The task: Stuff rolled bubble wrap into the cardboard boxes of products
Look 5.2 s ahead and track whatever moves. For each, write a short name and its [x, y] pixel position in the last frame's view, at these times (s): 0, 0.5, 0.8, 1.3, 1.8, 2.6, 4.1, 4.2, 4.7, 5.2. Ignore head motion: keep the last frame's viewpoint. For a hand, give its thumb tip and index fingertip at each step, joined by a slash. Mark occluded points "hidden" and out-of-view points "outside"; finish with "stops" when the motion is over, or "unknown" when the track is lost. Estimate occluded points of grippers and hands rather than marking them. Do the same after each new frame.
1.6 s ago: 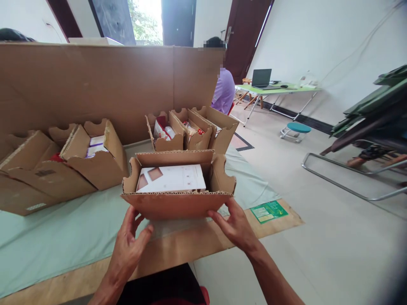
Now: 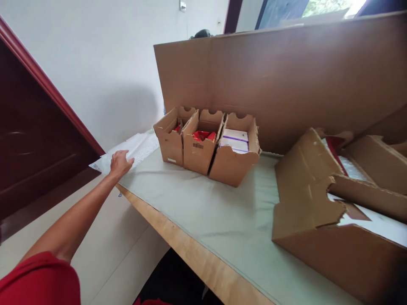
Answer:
bubble wrap sheet: [124, 152] [124, 148] [167, 212] [239, 279] [272, 296] [220, 257] [216, 254] [215, 260] [225, 260] [219, 255]
left hand: [133, 159]/[132, 152] [116, 148]/[115, 149] [146, 200]/[149, 203] [212, 226]/[202, 222] [230, 278]/[238, 263] [199, 208]/[189, 186] [191, 266]/[199, 246] [183, 276]/[195, 244] [191, 239]/[186, 242] [189, 232]/[187, 215]

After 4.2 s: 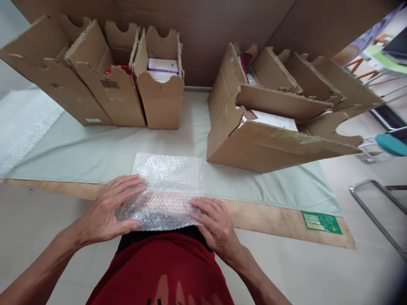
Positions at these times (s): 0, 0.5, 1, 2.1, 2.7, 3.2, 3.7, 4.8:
bubble wrap sheet: [167, 191] [174, 188] [171, 186] [165, 183] [166, 174] [162, 169] [160, 171] [157, 182]
left hand: [140, 217]/[147, 189] [141, 187]/[140, 192] [140, 183]/[137, 170] [155, 206]/[152, 207] [147, 216]/[145, 188] [154, 182]/[155, 170] [157, 194]/[158, 176] [154, 190]/[154, 176]
right hand: [198, 218]/[188, 217] [201, 193]/[203, 177] [198, 179]/[202, 164] [183, 167]/[174, 151] [178, 202]/[171, 199] [184, 193]/[178, 186] [175, 188]/[168, 180] [168, 188]/[162, 180]

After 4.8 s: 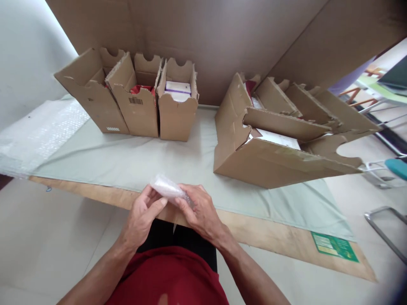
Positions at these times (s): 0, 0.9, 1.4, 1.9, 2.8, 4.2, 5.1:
cardboard box with white carton: [275, 152] [275, 152] [275, 152] [275, 152] [275, 152] [213, 184] [242, 162]
bubble wrap sheet: [169, 189] outside [325, 151] [318, 154] [322, 154] stops
left hand: [166, 196]/[165, 183] [216, 198]/[216, 182] [209, 202]/[212, 200] [208, 202]/[212, 200] [237, 176]/[224, 147] unknown
right hand: [178, 196]/[173, 187] outside [327, 147]/[331, 150] [313, 150]/[308, 153] [333, 197]/[334, 172] [252, 197]/[259, 178] [234, 198]/[237, 197]

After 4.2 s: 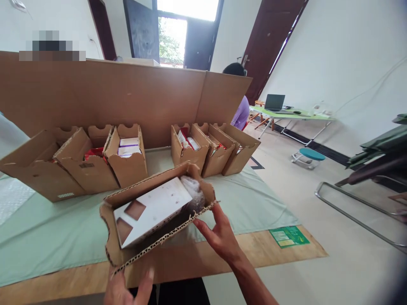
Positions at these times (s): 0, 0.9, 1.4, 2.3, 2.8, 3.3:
cardboard box with white carton: [158, 219] [180, 191] [164, 162] [162, 149] stops
cardboard box with purple-and-white packs: [127, 156] [127, 156] [127, 156] [127, 156] [127, 164] [170, 210]
right hand: [196, 218]/[198, 199] [189, 224]/[193, 222] [176, 203]/[181, 180] [162, 190]/[156, 178] [138, 175]/[137, 178] [235, 220]/[232, 200]

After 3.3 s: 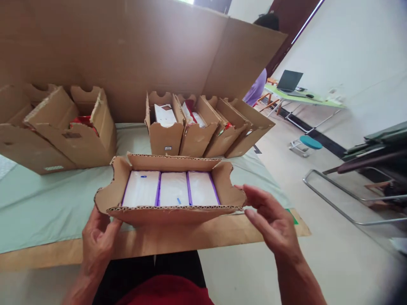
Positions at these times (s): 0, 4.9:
cardboard box with purple-and-white packs: [172, 191] [218, 156]
right hand: [243, 206]/[241, 185] [214, 184]/[220, 182]

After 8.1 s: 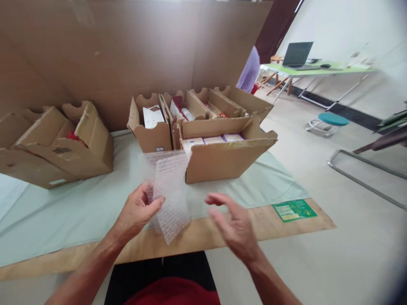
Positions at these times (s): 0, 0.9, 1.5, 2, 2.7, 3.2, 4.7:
bubble wrap sheet: [168, 192] [119, 215] [125, 216] [139, 213] [137, 213] [131, 214] [138, 208]
left hand: [165, 201]/[161, 196] [99, 218]/[110, 215] [82, 268]/[96, 271] [122, 213]/[118, 194] [128, 212]/[128, 194] [95, 242]/[97, 212] [111, 211]/[111, 195]
right hand: [212, 206]/[210, 193] [158, 176]/[154, 170] [157, 204]/[150, 197] [159, 209]/[158, 193] [151, 203]/[146, 192] [178, 225]/[166, 215] [168, 204]/[169, 193]

